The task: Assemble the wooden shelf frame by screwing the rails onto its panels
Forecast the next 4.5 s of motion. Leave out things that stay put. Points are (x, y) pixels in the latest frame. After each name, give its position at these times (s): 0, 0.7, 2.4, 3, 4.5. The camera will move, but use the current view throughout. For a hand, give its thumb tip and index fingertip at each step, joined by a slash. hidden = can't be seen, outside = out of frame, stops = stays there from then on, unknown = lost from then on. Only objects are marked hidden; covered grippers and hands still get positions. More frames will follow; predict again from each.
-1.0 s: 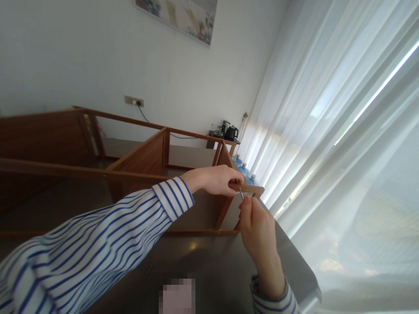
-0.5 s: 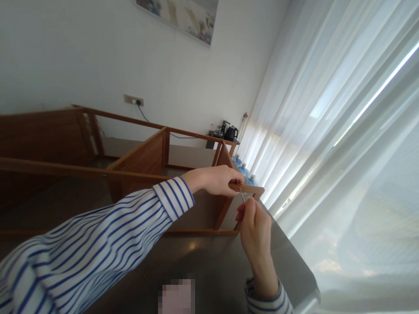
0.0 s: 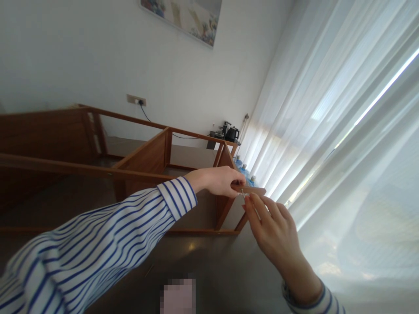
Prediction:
wooden shelf frame: (146, 162) (147, 162) (149, 164) (147, 171) (143, 171)
metal hex key: (245, 195) (243, 195) (240, 238) (246, 248) hidden
right hand: (254, 212)/(246, 200) (252, 207)/(246, 196) (248, 244)/(244, 243) (251, 257)/(247, 253) (237, 222)/(236, 226)

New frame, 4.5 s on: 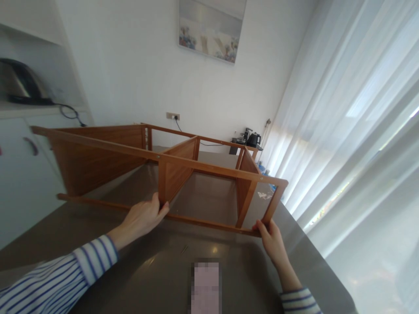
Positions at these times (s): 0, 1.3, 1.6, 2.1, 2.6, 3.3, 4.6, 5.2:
small metal screw: hidden (186, 250) hidden hidden hidden (230, 215) hidden hidden
left hand: (167, 204)/(157, 201) (169, 206)/(160, 206) (181, 241)/(172, 242) (190, 245)/(186, 250) (191, 245)/(189, 249) (230, 217)/(232, 220) (229, 225)/(225, 223) (231, 218)/(233, 211)
right hand: (258, 220)/(258, 226) (252, 222)/(253, 225) (253, 225)/(254, 224) (265, 228)/(272, 219) (266, 233)/(269, 223) (232, 224)/(230, 216) (246, 234)/(240, 222) (247, 228)/(242, 213)

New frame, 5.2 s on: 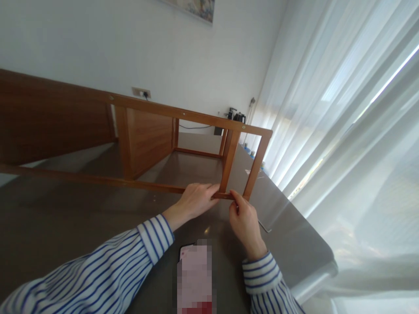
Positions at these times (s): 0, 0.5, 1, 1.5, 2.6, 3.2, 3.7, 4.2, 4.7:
left hand: (218, 198)/(220, 190) (220, 193)/(217, 186) (220, 191)/(220, 188) (221, 191)/(220, 189) stops
right hand: (235, 206)/(230, 191) (231, 204)/(237, 185) (234, 197)/(234, 195) (234, 199)/(232, 197) (229, 196)/(227, 193) (230, 194)/(229, 193) (231, 196)/(228, 192) (230, 195)/(228, 195) (240, 204)/(239, 200)

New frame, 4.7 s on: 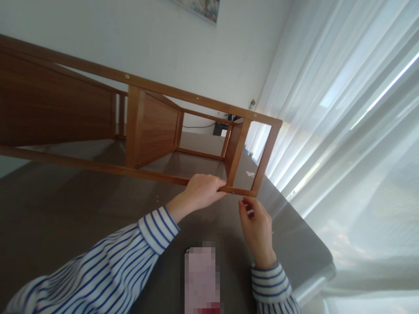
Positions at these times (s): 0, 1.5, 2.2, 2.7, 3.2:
right hand: (245, 205)/(244, 201) (243, 206)/(242, 209) (240, 203)/(239, 209) (238, 200)/(236, 204) (230, 205)/(230, 197)

